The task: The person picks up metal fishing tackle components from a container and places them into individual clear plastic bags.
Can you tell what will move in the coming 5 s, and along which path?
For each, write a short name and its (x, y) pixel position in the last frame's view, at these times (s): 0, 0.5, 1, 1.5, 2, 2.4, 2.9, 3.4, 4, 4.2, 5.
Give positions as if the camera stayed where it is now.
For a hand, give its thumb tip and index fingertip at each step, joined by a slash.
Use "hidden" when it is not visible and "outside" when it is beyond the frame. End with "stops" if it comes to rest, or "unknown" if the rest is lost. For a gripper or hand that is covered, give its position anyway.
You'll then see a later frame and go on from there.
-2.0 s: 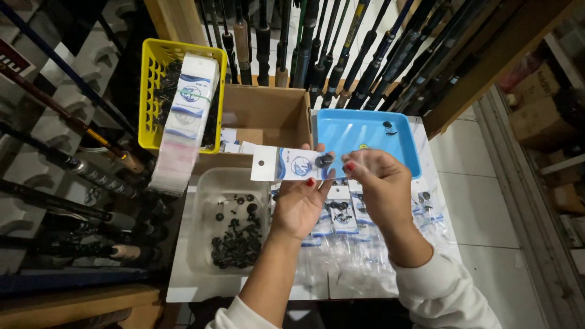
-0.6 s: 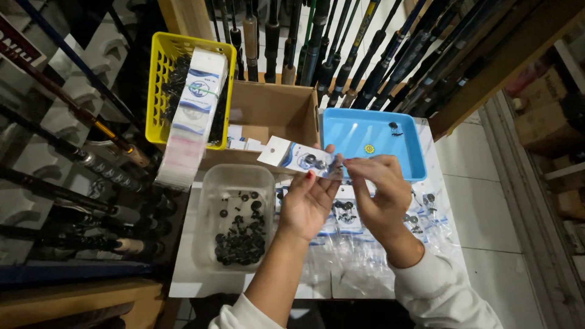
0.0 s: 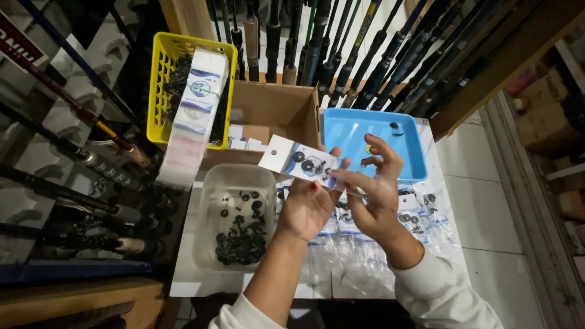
clear plastic bag with printed card: (303, 162) (285, 155) (288, 155) (282, 157) (289, 160) (290, 158) (288, 156) (289, 157) (293, 157) (297, 159) (266, 157)
black metal tackle piece: (306, 164) (276, 156) (281, 156) (275, 158) (284, 161) (284, 159) (281, 157) (283, 157) (289, 158) (293, 160) (260, 154)
black metal tackle piece: hidden (362, 164) (363, 167) (353, 157) (326, 156) (311, 156) (303, 157) (303, 160) (300, 152) (298, 151) (263, 147)
left hand: (314, 183)/(321, 148) (293, 171)/(300, 142) (298, 171)/(303, 143) (297, 172)/(296, 140) (310, 176)/(305, 142) (305, 175)/(306, 143) (300, 174)/(305, 142) (302, 176)/(307, 142) (310, 177)/(312, 143) (315, 180)/(315, 145) (280, 153)/(285, 140)
right hand: (354, 183)/(333, 173) (384, 148)/(373, 143) (375, 168)/(371, 166) (366, 159)/(364, 155) (346, 162)/(354, 151) (349, 160)/(345, 156) (353, 172)/(329, 160) (348, 170)/(332, 163) (347, 170)/(326, 163) (347, 168)/(324, 164) (364, 170)/(351, 169)

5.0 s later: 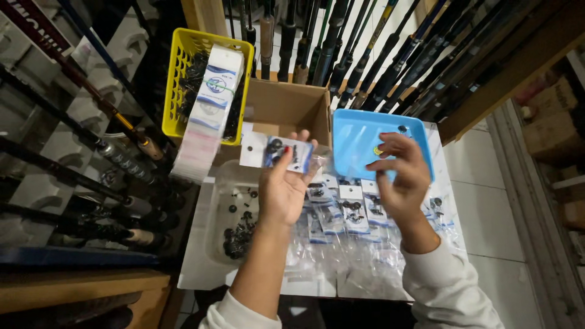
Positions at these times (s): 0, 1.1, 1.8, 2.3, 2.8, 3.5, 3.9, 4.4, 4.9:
clear plastic bag with printed card: hidden hidden hidden (298, 111) (263, 161) (251, 169) (258, 170) (285, 163) (257, 152)
left hand: (293, 151)/(298, 137) (278, 158)/(268, 144) (253, 153)/(262, 140) (255, 151)/(264, 138) (270, 152)/(278, 135) (240, 150)/(268, 145) (246, 155)/(274, 146) (312, 193)/(302, 146) (292, 167)/(277, 139)
right hand: (377, 170)/(364, 169) (335, 180)/(331, 176) (319, 157)/(307, 145) (308, 112)/(310, 106) (294, 188)/(307, 166) (312, 177)/(307, 186) (309, 179)/(294, 183) (349, 164)/(328, 174) (419, 138)/(419, 134)

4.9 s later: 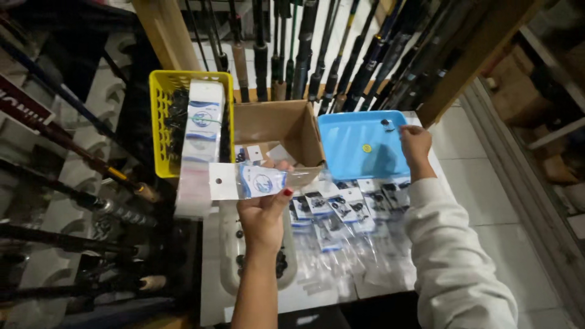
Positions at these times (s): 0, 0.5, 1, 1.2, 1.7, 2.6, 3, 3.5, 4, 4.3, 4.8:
clear plastic bag with printed card: (254, 180) (270, 180) (274, 177) (281, 176) (277, 176) (313, 186) (306, 187) (292, 181) stops
black metal tackle piece: (386, 122) (369, 134) (364, 158) (376, 161) (374, 168) (351, 202) (309, 194) (290, 189) (287, 185) (285, 186) (280, 188)
black metal tackle piece: hidden hidden hidden hidden hidden hidden hidden (359, 174) (362, 176) (367, 176) (349, 181)
left hand: (292, 189)/(270, 163) (307, 194)/(289, 158) (304, 190)/(287, 159) (309, 188)/(295, 161) (299, 182)/(292, 162) (329, 197)/(328, 170) (315, 196)/(321, 170) (292, 185)/(304, 166) (290, 183)/(302, 164) (291, 183)/(302, 164) (304, 188)/(301, 162)
right hand: (400, 129)/(400, 126) (371, 135)/(371, 135) (371, 154)/(370, 153) (385, 146)/(385, 146) (386, 151)/(385, 149) (367, 183)/(364, 190) (374, 205)/(348, 193) (384, 164)/(378, 158) (364, 180)/(359, 175) (369, 177)/(360, 171) (364, 181)/(363, 172)

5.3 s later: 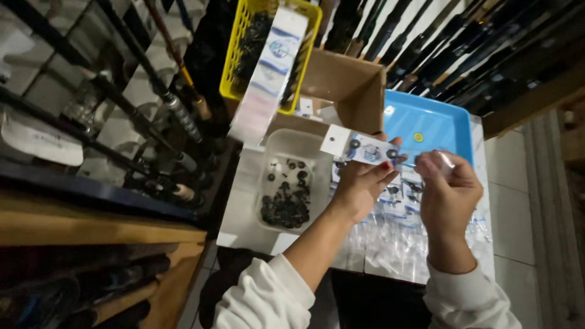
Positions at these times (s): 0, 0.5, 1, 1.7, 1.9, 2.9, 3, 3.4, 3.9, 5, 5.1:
clear plastic bag with printed card: (363, 149) (368, 151) (370, 152) (359, 146) (363, 146) (340, 137) (341, 137) (341, 137) (343, 137) (367, 156) (369, 156)
black metal tackle piece: (355, 143) (360, 145) (361, 146) (352, 140) (355, 139) (334, 133) (335, 133) (334, 132) (335, 132) (362, 149) (363, 149)
black metal tackle piece: (392, 154) (387, 153) (391, 167) (369, 158) (374, 154) (344, 139) (345, 139) (343, 139) (335, 140) (360, 160) (362, 160)
black metal tackle piece: (419, 158) (419, 158) (419, 158) (419, 158) (419, 158) (419, 158) (419, 157) (412, 164) (417, 147) (404, 160) (402, 161)
left hand: (388, 165)/(385, 137) (389, 174)/(393, 141) (393, 179)/(395, 141) (381, 171)/(388, 136) (382, 171)/(388, 136) (355, 146)/(359, 126) (356, 146)/(360, 127) (354, 146)/(359, 127) (360, 150)/(361, 125) (397, 187)/(395, 144) (398, 188)/(397, 146)
right hand: (423, 161)/(435, 156) (425, 168)/(450, 185) (432, 172)/(466, 178) (416, 179)/(404, 163) (408, 181)/(400, 168) (427, 154)/(428, 145) (409, 159)/(416, 152) (402, 161)/(406, 164) (414, 155)/(410, 150) (423, 172)/(431, 172) (424, 172)/(433, 177)

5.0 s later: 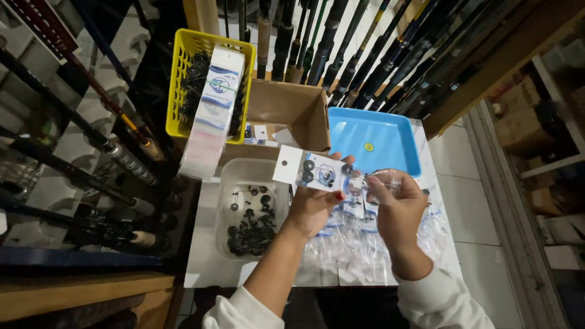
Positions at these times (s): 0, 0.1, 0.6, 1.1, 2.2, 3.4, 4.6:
clear plastic bag with printed card: (316, 171) (318, 171) (309, 166) (314, 168) (317, 168) (297, 166) hidden
black metal tackle piece: (309, 165) (311, 165) (303, 161) (306, 162) (311, 164) (293, 161) hidden
black metal tackle piece: (307, 176) (309, 176) (299, 169) (303, 170) (308, 172) (290, 168) hidden
black metal tackle piece: (347, 170) (346, 171) (327, 167) (326, 170) (317, 167) (319, 174) hidden
left hand: (345, 196)/(339, 157) (346, 197)/(341, 158) (328, 183)/(333, 155) (335, 187)/(339, 157) (339, 191)/(341, 157) (312, 165)/(319, 169) (243, 228)/(242, 213)
right hand: (368, 178)/(375, 177) (368, 178)/(377, 181) (371, 187)/(359, 182) (368, 189)/(360, 183) (362, 186)/(352, 179) (385, 189)/(383, 178) (406, 192)/(401, 189)

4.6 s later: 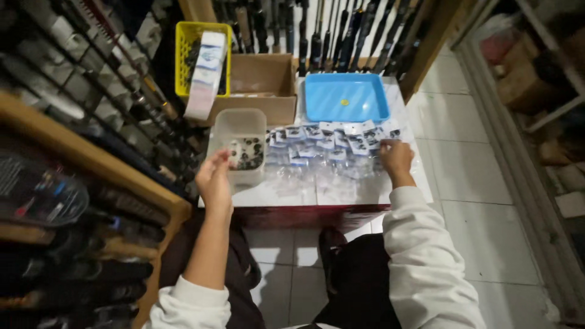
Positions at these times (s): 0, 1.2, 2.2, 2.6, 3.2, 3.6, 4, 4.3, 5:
handful of black metal tackle pieces: hidden (258, 178) (239, 137) (246, 133) (247, 136) (249, 138) (256, 137) (263, 134) (263, 134)
black metal tackle piece: hidden hidden (247, 116) (254, 114) (268, 105) (283, 101) (342, 89) (327, 101) (295, 86)
left hand: (229, 160)/(228, 150) (227, 152)/(226, 135) (224, 125)/(229, 115) (232, 125)/(239, 121) (243, 124)/(242, 117) (244, 124)/(250, 118) (247, 128)/(257, 119) (254, 127)/(265, 119) (253, 125)/(266, 115)
right hand: (384, 146)/(380, 144) (259, 172)/(257, 171) (242, 131)/(243, 122) (252, 124)/(252, 121) (267, 111)/(267, 112) (282, 103)/(283, 102) (341, 91)/(343, 90) (324, 109)/(327, 103) (295, 75)/(292, 69)

